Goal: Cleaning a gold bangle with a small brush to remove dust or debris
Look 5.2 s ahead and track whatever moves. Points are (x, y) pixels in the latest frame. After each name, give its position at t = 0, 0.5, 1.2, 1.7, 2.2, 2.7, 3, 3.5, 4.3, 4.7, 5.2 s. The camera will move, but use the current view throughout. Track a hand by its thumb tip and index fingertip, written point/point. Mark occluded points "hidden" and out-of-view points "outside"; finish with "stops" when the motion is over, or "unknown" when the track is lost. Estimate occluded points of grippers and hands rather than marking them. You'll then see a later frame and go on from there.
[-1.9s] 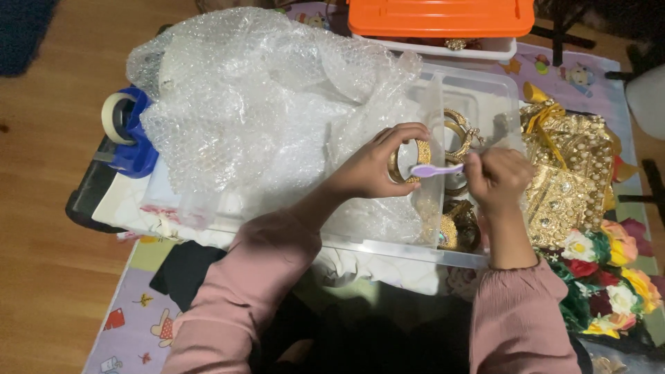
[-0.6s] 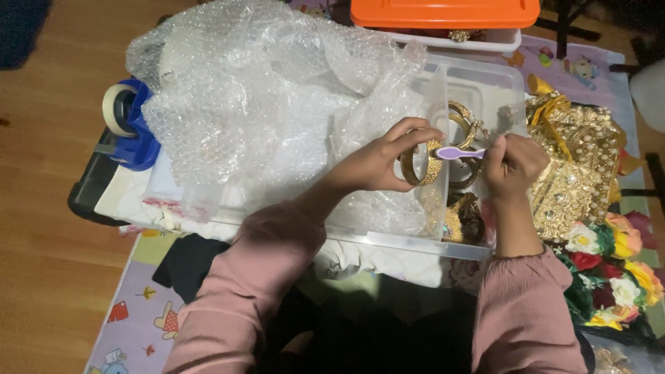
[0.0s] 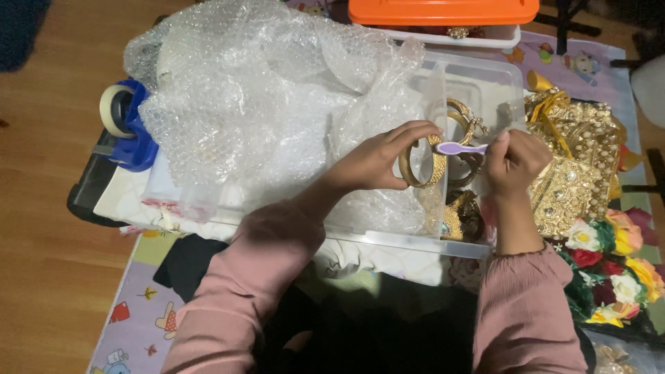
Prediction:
textured gold bangle: (423, 160) (418, 143) (421, 154) (424, 160) (421, 155) (420, 143) (427, 154) (430, 160) (417, 124) (413, 118) (412, 117)
purple and white toothbrush: (478, 150) (464, 159) (471, 151) (477, 154) (473, 152) (472, 159) (482, 131) (473, 154) (434, 137) (445, 124) (436, 143)
left hand: (414, 185)/(437, 132) (418, 180)/(420, 101) (421, 181)/(436, 126) (421, 184)/(441, 131) (417, 182)/(436, 126) (419, 176)/(427, 108) (416, 181)/(438, 125) (417, 181)/(441, 127) (412, 142)/(415, 97) (413, 136)/(414, 92) (411, 122)/(413, 92)
right hand: (499, 135)/(489, 154) (490, 138)/(482, 161) (498, 135)/(493, 158) (502, 135)/(489, 157) (501, 133)/(491, 156) (489, 132)/(487, 164) (508, 119)/(495, 146) (490, 127)/(485, 157) (449, 148)/(449, 149) (461, 140)/(460, 144) (450, 148)/(449, 147)

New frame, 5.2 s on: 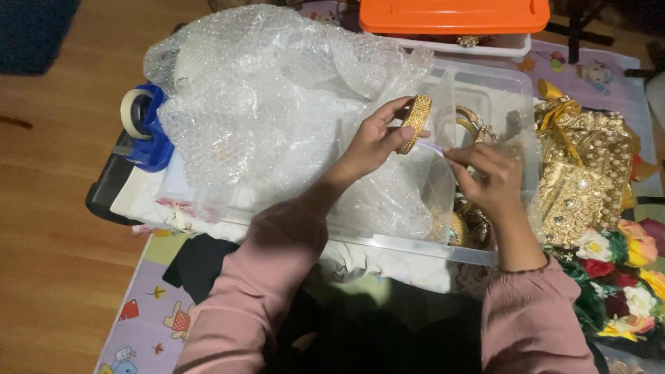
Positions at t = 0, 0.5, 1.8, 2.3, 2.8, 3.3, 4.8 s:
textured gold bangle: (414, 125) (401, 136) (397, 125) (402, 134) (398, 123) (403, 134) (392, 139)
left hand: (412, 130)/(415, 100) (400, 119)/(411, 111) (393, 120)/(404, 124) (396, 122)/(401, 139) (390, 115)/(397, 121) (397, 114)/(411, 116) (391, 105)/(405, 119)

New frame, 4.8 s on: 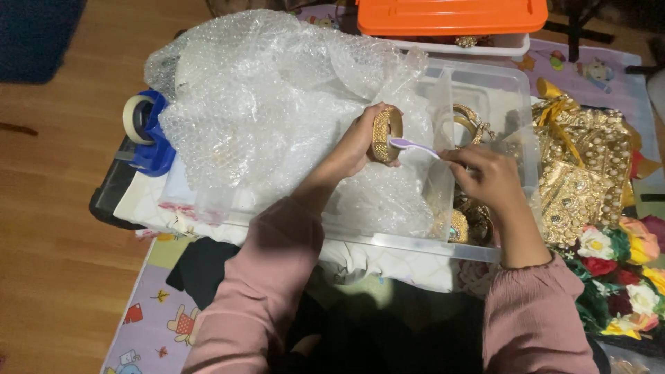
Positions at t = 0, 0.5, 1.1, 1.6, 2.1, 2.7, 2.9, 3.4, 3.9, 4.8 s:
textured gold bangle: (388, 135) (396, 149) (397, 157) (392, 133) (398, 130) (387, 111) (397, 122) (401, 127) (408, 136) (405, 126)
purple and white toothbrush: (431, 152) (450, 137) (444, 165) (428, 166) (426, 166) (440, 162) (430, 179) (419, 188) (427, 179) (429, 183)
left hand: (386, 102)/(400, 116) (404, 117)/(405, 138) (409, 126)/(407, 149) (397, 109)/(406, 103) (407, 124)/(412, 100) (393, 112)/(391, 80) (412, 136)/(400, 91) (415, 150)/(405, 96) (420, 164)/(417, 105) (421, 156)/(409, 92)
right hand: (450, 164)/(446, 160) (475, 138)/(461, 139) (467, 160)/(449, 166) (443, 172)/(437, 165) (443, 171)/(433, 170) (445, 178)/(450, 166) (439, 199)/(440, 187) (429, 206)/(428, 196) (439, 198)/(432, 183) (449, 206)/(442, 192)

